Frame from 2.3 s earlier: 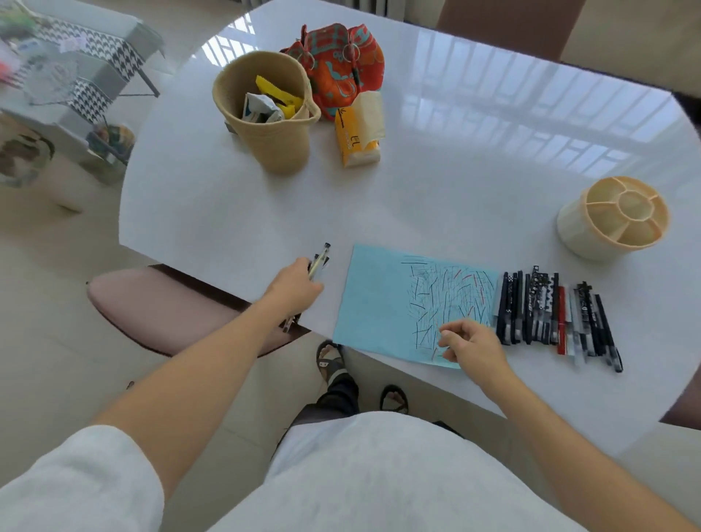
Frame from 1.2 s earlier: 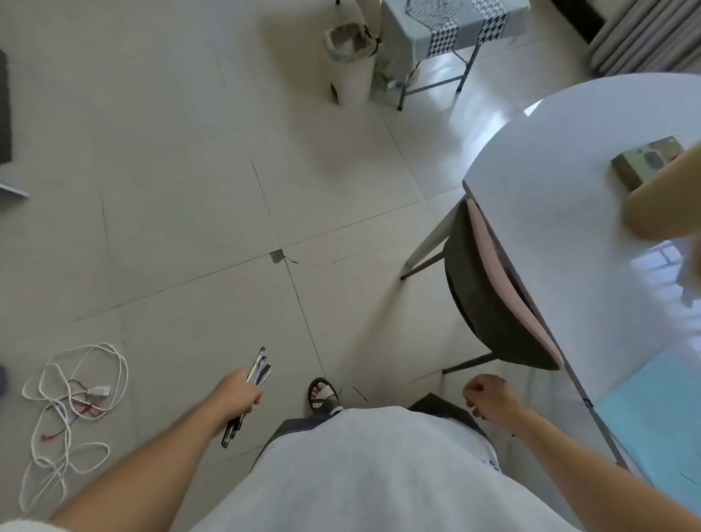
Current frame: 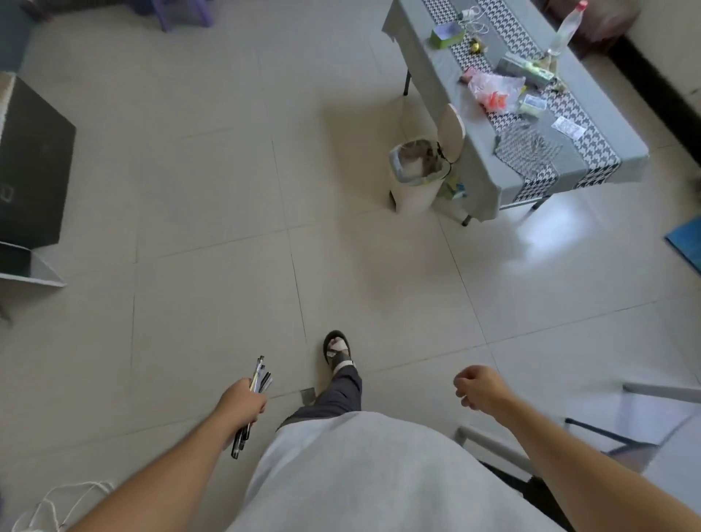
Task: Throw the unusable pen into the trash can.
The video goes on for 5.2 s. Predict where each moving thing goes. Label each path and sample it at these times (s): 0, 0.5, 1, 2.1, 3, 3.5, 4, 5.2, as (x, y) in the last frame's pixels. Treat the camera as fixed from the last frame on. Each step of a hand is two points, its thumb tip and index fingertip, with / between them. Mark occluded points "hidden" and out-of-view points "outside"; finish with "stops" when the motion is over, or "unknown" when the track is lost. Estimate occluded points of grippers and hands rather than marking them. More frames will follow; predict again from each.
bunch of black and clear pens: (251, 404) (269, 255) (334, 188) (415, 175) (426, 177) stops
black pen: hidden hidden hidden hidden (358, 192) (358, 192) (354, 201) (424, 179)
left hand: (257, 406)/(260, 401) (277, 222)/(280, 220) (357, 139)/(358, 134) (426, 129)/(423, 126) (394, 121)/(394, 127) (373, 149)/(374, 154) (352, 203)/(352, 202) (408, 212)/(402, 216)
right hand: (465, 387)/(459, 391) (469, 267)/(465, 269) (485, 177)/(480, 182) (483, 147)/(481, 144) (502, 161)/(499, 163) (450, 168)/(446, 170) (416, 212)/(412, 209) (440, 223)/(437, 223)

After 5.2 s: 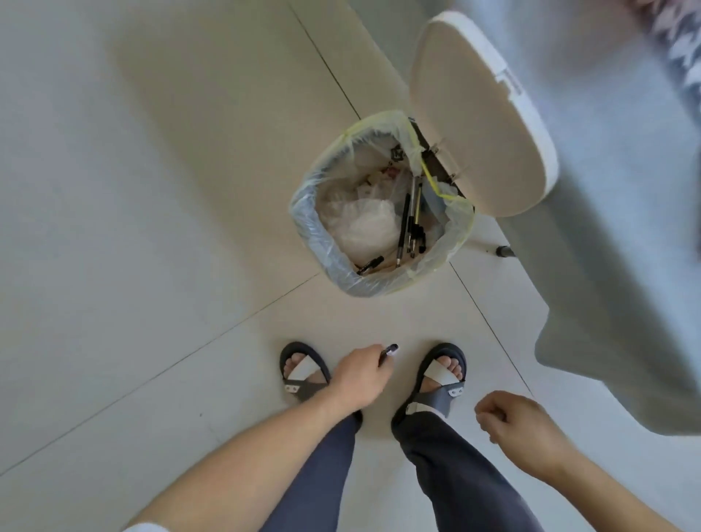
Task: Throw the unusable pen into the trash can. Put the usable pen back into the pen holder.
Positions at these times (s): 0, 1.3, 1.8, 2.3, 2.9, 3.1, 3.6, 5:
left hand: (390, 353)/(378, 369) outside outside unknown
right hand: (488, 420)/(480, 427) outside unknown

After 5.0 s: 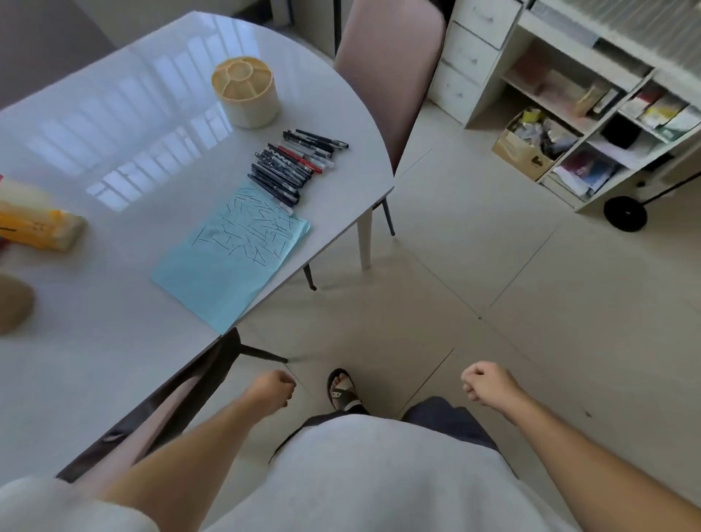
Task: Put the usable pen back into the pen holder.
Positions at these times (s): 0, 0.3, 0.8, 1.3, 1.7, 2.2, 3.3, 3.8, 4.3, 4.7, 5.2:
round beige pen holder: (245, 92) (245, 92) (245, 92) (245, 92) (245, 92) (243, 94) (220, 195) (228, 203) stops
bunch of glossy black pens: hidden hidden hidden hidden hidden hidden (294, 133) (281, 153) (263, 162) (261, 166) (245, 142)
left hand: (288, 388)/(292, 390) (318, 328)/(324, 326) (335, 290)/(339, 285) (281, 209)/(287, 199) (239, 99)/(223, 108) (232, 113)/(235, 115) (211, 224)/(213, 219) (220, 231)/(219, 224) (216, 223)/(217, 224) stops
right hand: (473, 381)/(466, 389) (467, 316)/(465, 325) (434, 212)/(433, 217) (354, 159)/(353, 162) (342, 138)/(338, 139) (345, 126)/(343, 129) (302, 142)/(302, 143) (289, 157)/(295, 154) (267, 172)/(273, 170) (270, 172)/(278, 171) (237, 133)/(240, 139)

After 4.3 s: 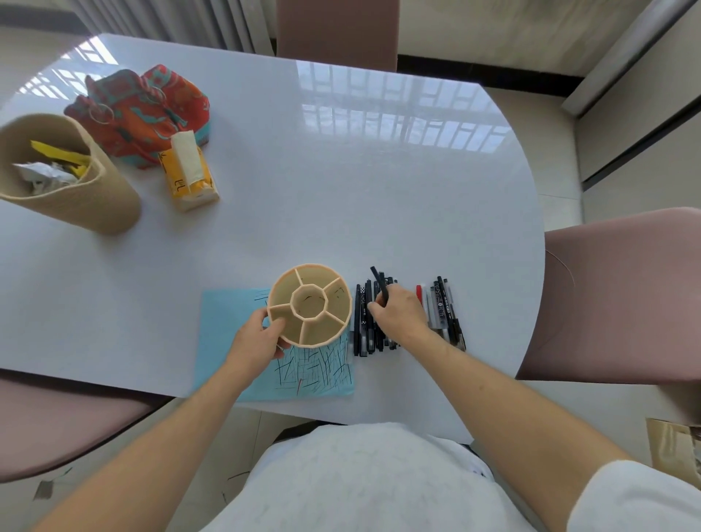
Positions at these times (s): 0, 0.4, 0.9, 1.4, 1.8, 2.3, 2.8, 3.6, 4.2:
bunch of glossy black pens: (382, 287) (377, 288) (372, 281) (356, 277) (344, 284) stops
bunch of patterned pens: hidden hidden hidden hidden hidden (441, 304) (438, 307) (414, 298) (410, 296)
right hand: (374, 302)/(380, 306) (376, 303)/(384, 310) (373, 270)/(370, 276) (352, 273)/(348, 264) (358, 288)/(359, 276) (448, 316)/(445, 314) (441, 315)/(445, 321) (402, 308)/(407, 313) (397, 307)/(406, 309)

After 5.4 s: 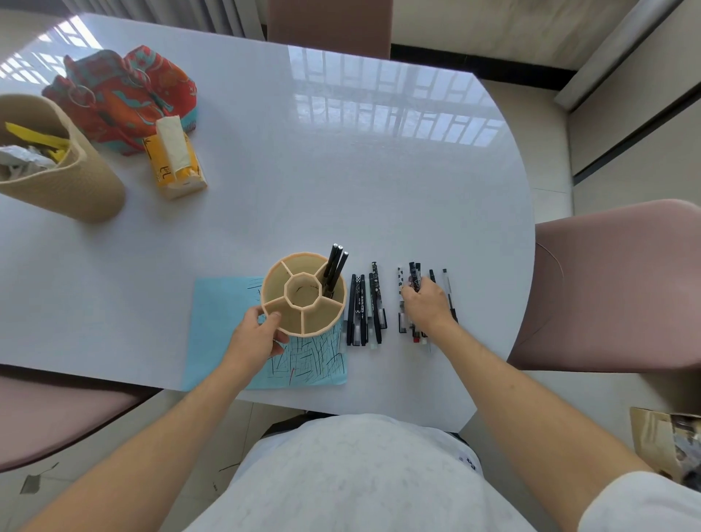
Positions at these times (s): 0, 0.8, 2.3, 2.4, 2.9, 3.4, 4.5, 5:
bunch of patterned pens: (416, 294) (385, 282) (350, 281) (348, 282) (329, 275) stops
black patterned pen: (378, 295) (378, 295) (378, 295) (378, 295) (378, 295) (383, 299) (336, 275) (336, 275)
right hand: (409, 289)/(410, 297) (380, 277)/(378, 281) (353, 269)/(344, 265) (348, 270)/(340, 263) (387, 282)/(386, 276) (386, 302)/(391, 307) (372, 306)/(370, 311) (366, 308)/(377, 320)

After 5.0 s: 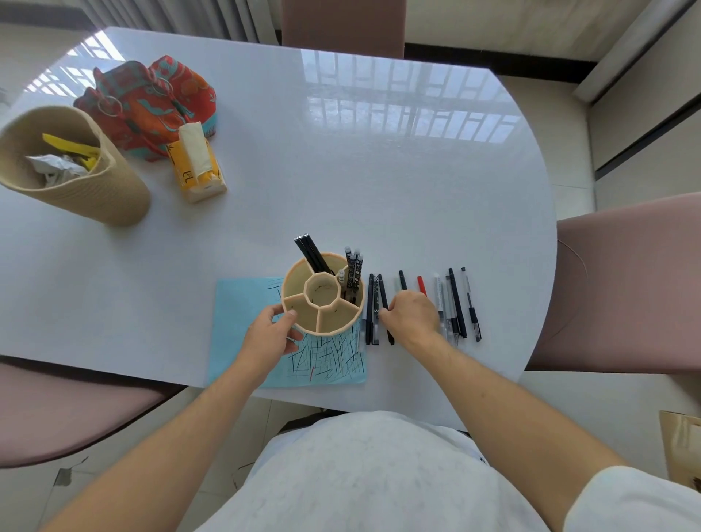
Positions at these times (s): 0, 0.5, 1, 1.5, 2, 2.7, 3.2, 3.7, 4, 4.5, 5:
bunch of slim black pens: (386, 308) (426, 298) (380, 308) (422, 298) (409, 306) (379, 293) (349, 311) stops
slim black pen: (457, 303) (457, 303) (457, 303) (457, 303) (457, 303) (457, 303) (457, 303) (457, 303) (461, 301) (397, 299) (360, 289)
left hand: (291, 309)/(294, 309) (291, 309)/(293, 309) (291, 311)/(293, 311) (290, 308)/(293, 308) (292, 312)/(293, 311) (299, 316)/(291, 304) (299, 313)/(293, 305) (287, 305)/(293, 302) (286, 305)/(293, 304) (308, 320)/(288, 301) (303, 316)/(287, 302)
right hand: (384, 307)/(395, 320) (422, 298)/(419, 302) (376, 306)/(383, 313) (416, 294)/(426, 301) (409, 305)/(418, 311) (370, 289)/(369, 298) (358, 303)/(361, 297) (467, 303)/(464, 300) (462, 308)/(460, 317) (396, 298)/(399, 295) (399, 310)/(387, 293)

